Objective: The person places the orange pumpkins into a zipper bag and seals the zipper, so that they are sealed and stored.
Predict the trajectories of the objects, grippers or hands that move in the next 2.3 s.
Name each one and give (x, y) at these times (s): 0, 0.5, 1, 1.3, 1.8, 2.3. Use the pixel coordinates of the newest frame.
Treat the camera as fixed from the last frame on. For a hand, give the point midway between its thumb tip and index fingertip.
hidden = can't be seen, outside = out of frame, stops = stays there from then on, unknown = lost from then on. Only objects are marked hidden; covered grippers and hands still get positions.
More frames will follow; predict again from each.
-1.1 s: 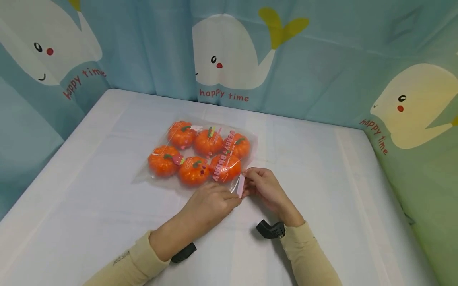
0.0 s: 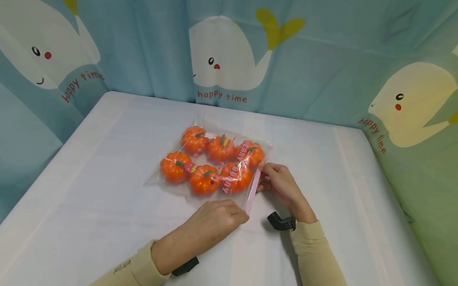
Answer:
clear zipper bag of orange pumpkins: (213, 164) (214, 164) (229, 147) (250, 145) (261, 148) (277, 163)
left hand: (243, 220) (250, 221) (258, 194) (253, 140) (254, 86) (242, 117)
right hand: (258, 170) (262, 168) (271, 141) (281, 125) (286, 120) (296, 122)

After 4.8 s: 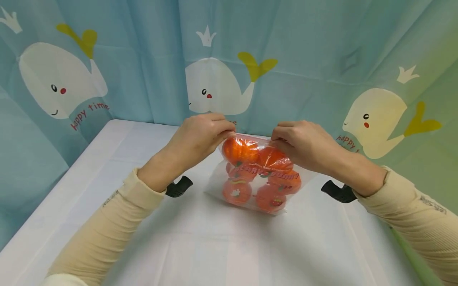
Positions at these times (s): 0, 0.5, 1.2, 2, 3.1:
clear zipper bag of orange pumpkins: (258, 175) (258, 174) (253, 173) (253, 173) (252, 164)
left hand: (233, 135) (220, 137) (213, 135) (226, 159) (223, 160)
right hand: (275, 146) (276, 147) (295, 148) (300, 154) (277, 170)

